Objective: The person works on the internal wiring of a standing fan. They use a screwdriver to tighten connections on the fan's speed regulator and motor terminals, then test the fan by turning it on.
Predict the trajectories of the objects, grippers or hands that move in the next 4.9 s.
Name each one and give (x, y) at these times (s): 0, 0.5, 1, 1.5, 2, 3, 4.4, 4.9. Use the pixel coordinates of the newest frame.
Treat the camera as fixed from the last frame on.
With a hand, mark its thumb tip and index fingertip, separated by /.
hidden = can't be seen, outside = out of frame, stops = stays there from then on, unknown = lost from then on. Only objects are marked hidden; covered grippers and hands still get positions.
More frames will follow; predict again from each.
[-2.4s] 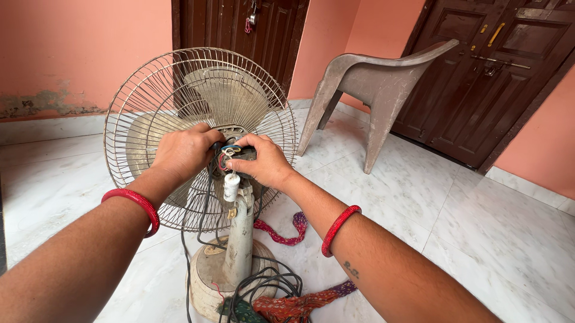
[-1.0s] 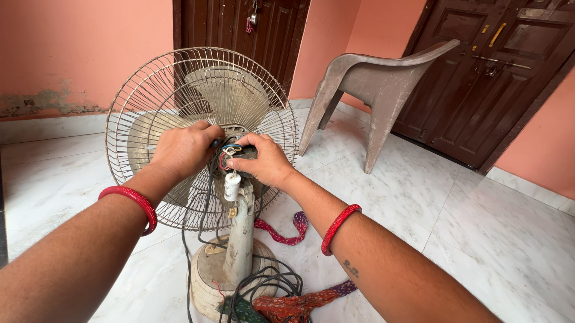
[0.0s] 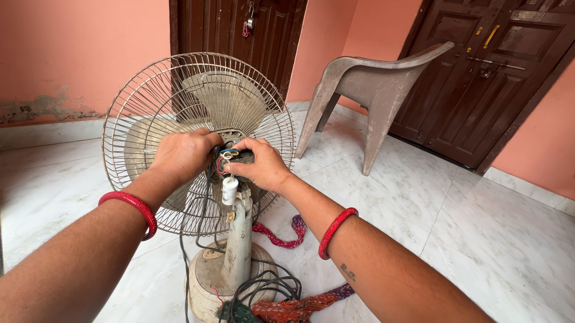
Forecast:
black-handled screwdriver: (216, 150) (211, 146) (210, 146) stops

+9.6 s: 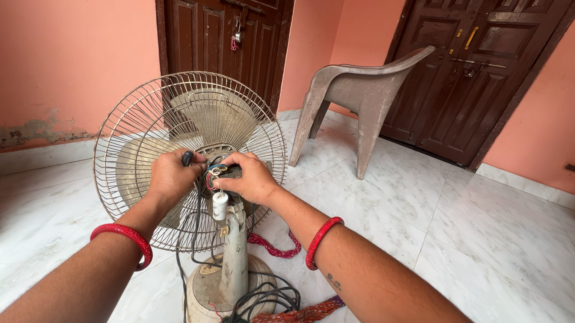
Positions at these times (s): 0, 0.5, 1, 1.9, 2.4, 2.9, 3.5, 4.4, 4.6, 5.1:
black-handled screwdriver: (187, 158) (196, 163) (195, 160) (194, 163) (197, 164) (198, 164) (200, 164) (207, 162) (198, 174) (172, 207)
small metal screw: hidden hidden hidden hidden hidden hidden hidden hidden (216, 148) (182, 160)
left hand: (203, 167)/(202, 163) (204, 168)/(210, 156) (205, 168)/(205, 160) (203, 166)/(208, 161) (206, 168)/(210, 163) (208, 169)/(210, 162) (206, 168)/(211, 162) (210, 159)/(220, 148) (200, 173)/(218, 160) (165, 201)/(181, 187)
right hand: (216, 186)/(224, 167) (216, 187)/(224, 168) (215, 186)/(223, 168) (214, 185)/(221, 166) (214, 185)/(222, 167) (215, 186)/(221, 166) (215, 187)/(221, 165) (231, 159)/(224, 151) (226, 142)/(219, 144) (184, 162)/(187, 155)

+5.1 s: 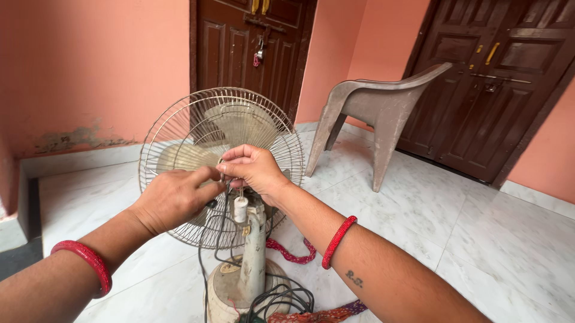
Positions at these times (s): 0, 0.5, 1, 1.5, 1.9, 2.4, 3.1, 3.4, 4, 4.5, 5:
black-handled screwdriver: (212, 204) (174, 202) (170, 248) (180, 302) (190, 316) (189, 318) (199, 250) (204, 214) (201, 143) (214, 157) (215, 186)
small metal screw: (220, 164) (189, 198) (184, 246) hidden hidden hidden hidden hidden hidden hidden hidden
left hand: (206, 198)/(220, 187) (195, 210)/(182, 197) (177, 259)/(178, 246) (180, 316)/(178, 310) outside/(186, 322) outside (210, 262)/(199, 266) (218, 215)/(204, 222) (222, 133)/(221, 147) (228, 157)/(231, 151) (227, 182)/(231, 176)
right hand: (223, 166)/(224, 160) (193, 199)/(189, 188) (185, 258)/(181, 244) (205, 315)/(197, 294) (214, 317)/(203, 304) (225, 302)/(207, 298) (213, 262)/(208, 259) (233, 227)/(230, 222) (244, 187)/(256, 153) (239, 188)/(260, 154) (239, 194)/(256, 155)

